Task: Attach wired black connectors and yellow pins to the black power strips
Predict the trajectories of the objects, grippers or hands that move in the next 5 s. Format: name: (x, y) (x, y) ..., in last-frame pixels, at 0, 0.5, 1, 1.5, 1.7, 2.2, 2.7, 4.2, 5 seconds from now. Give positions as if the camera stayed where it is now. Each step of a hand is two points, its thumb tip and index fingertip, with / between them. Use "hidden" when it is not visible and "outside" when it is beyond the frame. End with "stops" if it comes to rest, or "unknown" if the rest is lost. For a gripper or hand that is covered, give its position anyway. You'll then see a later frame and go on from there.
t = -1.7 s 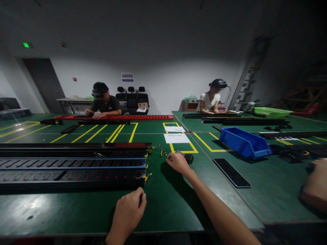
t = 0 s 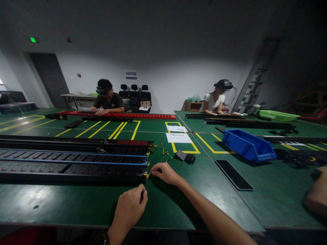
right hand: (152, 173)/(149, 174) (152, 172)/(150, 172) (152, 173)/(151, 172) (153, 173)/(151, 172) (154, 172)/(152, 170) (155, 173)/(152, 172) (156, 174)/(152, 173) (156, 173)/(152, 173) (178, 157)/(180, 150)

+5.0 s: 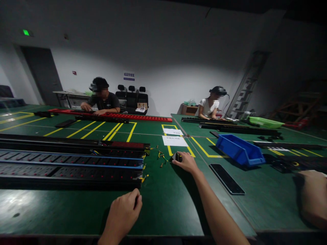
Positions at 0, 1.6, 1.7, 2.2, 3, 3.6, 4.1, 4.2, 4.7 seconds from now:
black wired connector: (179, 157) (190, 148) (190, 148) (188, 150) stops
right hand: (174, 160)/(176, 153) (194, 144)/(189, 144) (193, 144)/(188, 145) (189, 145)/(188, 146) (186, 146)/(186, 148) stops

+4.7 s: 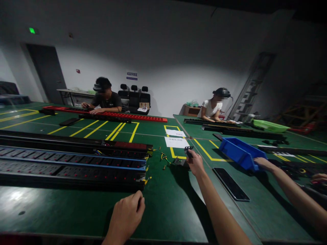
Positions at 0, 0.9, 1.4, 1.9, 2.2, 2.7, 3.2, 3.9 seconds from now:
black wired connector: (189, 152) (183, 152) (178, 153) (178, 154) (178, 154) (179, 154) (177, 159) (179, 162)
gray-sided connector block: (179, 162) (179, 162) hidden hidden hidden hidden hidden (185, 154)
right hand: (187, 149)/(190, 152) (182, 148)/(183, 150) (177, 151)/(178, 153) (177, 152)/(178, 153) (177, 152)/(178, 153) (176, 155)/(176, 157) (176, 160)/(173, 158) (187, 153)/(188, 153)

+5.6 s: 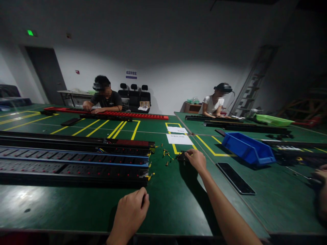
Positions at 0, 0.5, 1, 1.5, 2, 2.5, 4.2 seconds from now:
right hand: (186, 153)/(186, 153) (187, 154)/(187, 154) (186, 154)/(187, 155) (186, 152)/(185, 151) (168, 160)/(165, 159) (158, 171)/(156, 174) (162, 147)/(159, 144)

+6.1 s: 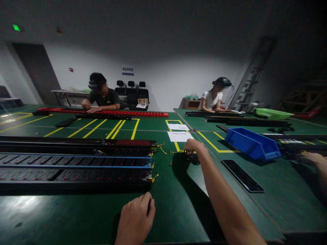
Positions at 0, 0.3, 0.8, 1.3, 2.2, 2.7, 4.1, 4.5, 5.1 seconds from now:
black wired connector: (188, 155) (188, 154) (187, 152) (185, 152) (169, 141) (169, 142) (162, 145) stops
right hand: (188, 150)/(187, 150) (189, 151)/(188, 150) (188, 144)/(188, 143) (183, 154)/(184, 154) (170, 143)/(171, 142) (171, 140)/(169, 141) (164, 145)/(162, 144) (165, 148)/(162, 145) (163, 151)/(161, 145)

